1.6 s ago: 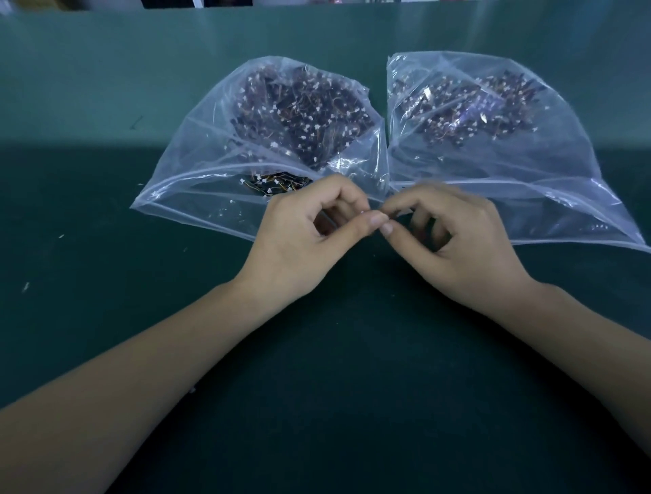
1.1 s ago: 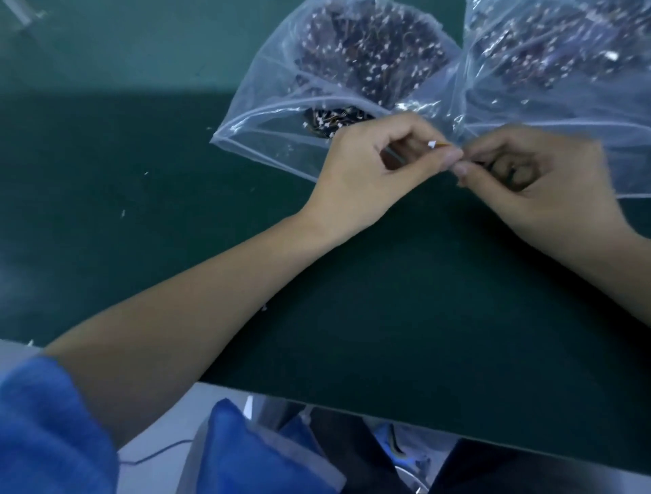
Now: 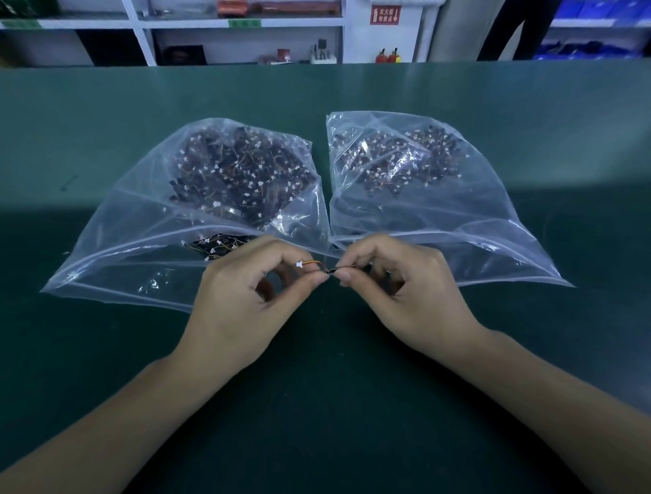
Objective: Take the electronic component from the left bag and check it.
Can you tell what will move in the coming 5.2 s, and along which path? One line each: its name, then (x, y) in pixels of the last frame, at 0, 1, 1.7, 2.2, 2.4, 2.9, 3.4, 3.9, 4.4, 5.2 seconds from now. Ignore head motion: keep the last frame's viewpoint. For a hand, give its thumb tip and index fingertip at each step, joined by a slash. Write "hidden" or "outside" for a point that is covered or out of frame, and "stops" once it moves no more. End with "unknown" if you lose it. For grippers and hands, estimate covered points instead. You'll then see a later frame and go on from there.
small black circuit strip with wire and white plug: (327, 270) (382, 244) hidden hidden hidden hidden hidden hidden hidden hidden
small black circuit strip with wire and white plug: hidden hidden hidden hidden hidden hidden (325, 265) (330, 274) (330, 279) (385, 255)
small black circuit strip with wire and white plug: hidden hidden hidden hidden hidden hidden (315, 314) (333, 322) stops
left hand: (319, 276)/(313, 274) (267, 233)/(254, 266) (266, 253)/(270, 245) (258, 261)/(256, 249) (236, 252)/(244, 244) (223, 244)/(247, 239) (302, 268)/(307, 255) (315, 271)/(317, 266) (315, 276)/(312, 291) (310, 270)/(311, 282)
right hand: (341, 271)/(346, 270) (391, 250)/(401, 248) (403, 247)/(391, 248) (389, 253)/(380, 261) (387, 253)/(379, 261) (384, 254)/(376, 259) (351, 265)/(341, 253) (346, 267)/(345, 277) (346, 272)/(346, 283) (396, 247)/(399, 266)

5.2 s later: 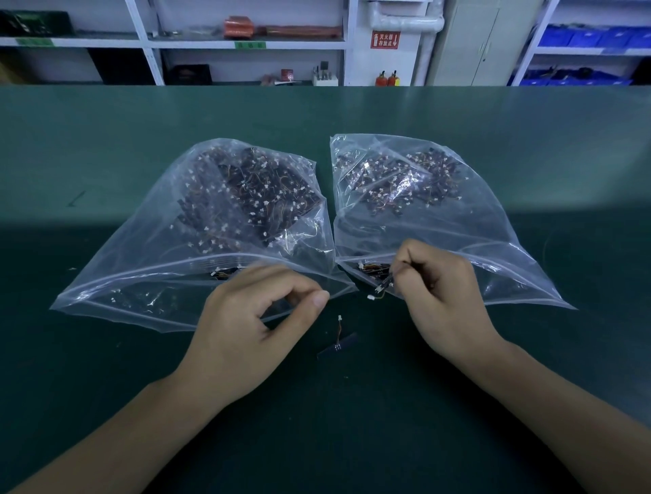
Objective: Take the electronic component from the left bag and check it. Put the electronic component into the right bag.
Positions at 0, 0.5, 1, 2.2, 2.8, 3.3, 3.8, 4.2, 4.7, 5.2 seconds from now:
small black circuit strip with wire and white plug: (390, 278) (408, 249) hidden hidden hidden hidden hidden hidden hidden hidden
small black circuit strip with wire and white plug: (338, 344) (338, 344) (338, 344) (336, 302) (335, 302) (336, 300) (383, 268) (391, 261) hidden hidden
left hand: (316, 292)/(316, 303) (309, 285)/(312, 305) (299, 276)/(300, 301) (322, 302)/(316, 304) (321, 303)/(313, 305) (323, 303)/(315, 307) (306, 281)/(270, 320) (277, 260)/(259, 310) (281, 279)/(278, 280) (256, 277)/(258, 272)
right hand: (400, 270)/(404, 288) (424, 245)/(422, 258) (400, 263)/(397, 263) (348, 301)/(347, 288) (349, 295)/(346, 291) (349, 296)/(348, 293) (385, 281)/(390, 282) (401, 266)/(402, 271) (385, 273)/(393, 275) (404, 271)/(392, 280)

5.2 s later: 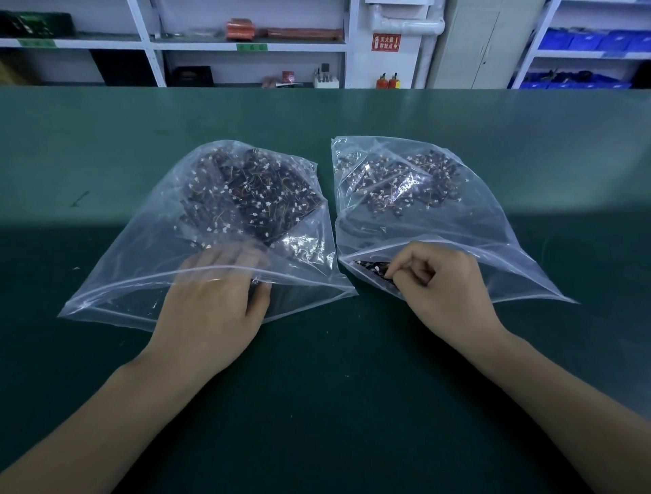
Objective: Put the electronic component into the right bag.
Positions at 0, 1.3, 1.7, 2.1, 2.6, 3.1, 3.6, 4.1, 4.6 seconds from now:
small black circuit strip with wire and white plug: hidden hidden hidden (332, 295) (336, 293) (335, 296) (352, 276) (372, 259) (388, 265)
left hand: (259, 278)/(260, 272) (305, 300)/(318, 299) (325, 307)/(338, 307) (322, 297)/(313, 297) (322, 298)/(319, 297) (322, 301)/(319, 302) (323, 295)/(308, 303) (306, 284)/(287, 317) (303, 277)/(271, 316)
right hand: (404, 272)/(392, 281) (360, 292)/(357, 282) (346, 301)/(341, 295) (355, 290)/(353, 287) (358, 289)/(358, 285) (356, 290)/(357, 289) (371, 275)/(371, 277) (389, 261)/(389, 261) (398, 273)/(399, 274)

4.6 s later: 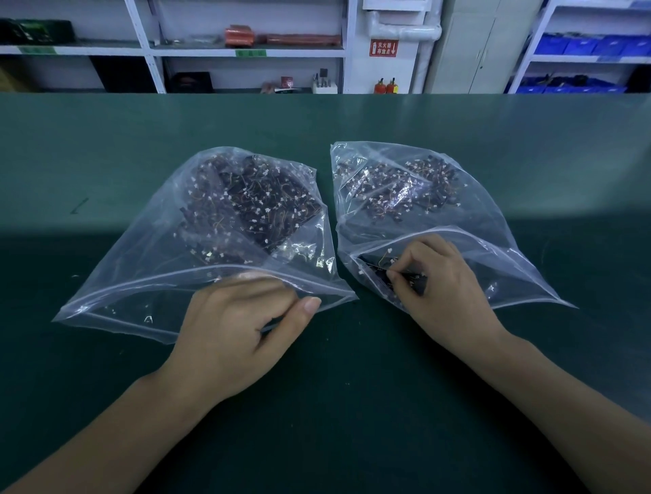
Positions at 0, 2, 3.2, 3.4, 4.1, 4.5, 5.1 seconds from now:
small black circuit strip with wire and white plug: hidden hidden (305, 301) (301, 306) (334, 306) stops
left hand: (303, 284)/(271, 324) (257, 272)/(259, 259) (286, 305)/(292, 299) (290, 299)/(293, 308) (316, 305)/(320, 302) (318, 308)/(310, 318) (315, 308)/(309, 317)
right hand: (398, 279)/(399, 280) (398, 278)/(373, 294) (395, 280)/(369, 294) (394, 278)/(368, 289) (354, 300)/(352, 301) stops

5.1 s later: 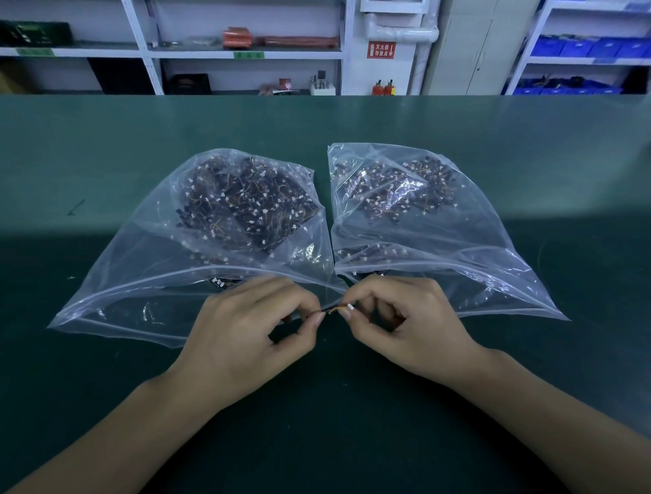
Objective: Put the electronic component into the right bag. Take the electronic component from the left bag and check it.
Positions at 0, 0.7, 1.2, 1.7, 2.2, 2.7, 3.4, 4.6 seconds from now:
small black circuit strip with wire and white plug: (331, 308) (387, 257) hidden hidden hidden hidden hidden hidden
left hand: (312, 309)/(306, 318) (299, 288)/(283, 314) (291, 283)/(280, 315) (268, 289)/(270, 276) (241, 279)/(248, 273) (232, 286)/(243, 276) (298, 302)/(312, 296) (313, 307)/(314, 299)
right hand: (347, 304)/(348, 307) (394, 255)/(398, 264) (392, 259)/(390, 277) (399, 274)/(384, 277) (391, 264)/(408, 297) (380, 269)/(387, 315) (363, 289)/(358, 294) (348, 306)/(346, 301)

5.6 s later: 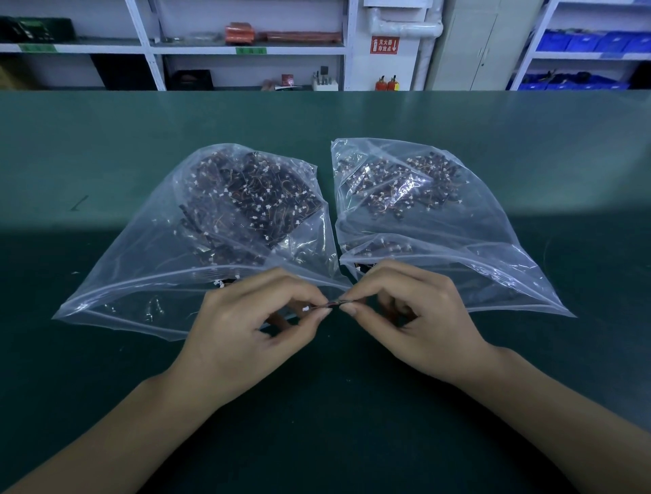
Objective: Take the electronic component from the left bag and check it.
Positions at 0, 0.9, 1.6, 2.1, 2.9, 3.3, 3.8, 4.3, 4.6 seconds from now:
small black circuit strip with wire and white plug: (334, 304) (386, 252) hidden hidden hidden hidden hidden hidden hidden
small black circuit strip with wire and white plug: hidden hidden hidden hidden (319, 300) (335, 300) stops
left hand: (321, 307)/(319, 302) (303, 288)/(271, 335) (258, 275)/(250, 252) unknown
right hand: (351, 299)/(348, 299) (396, 263)/(396, 270) (403, 277)/(395, 300) (398, 285)/(380, 303) (372, 290)/(357, 271) (349, 296)/(348, 292) stops

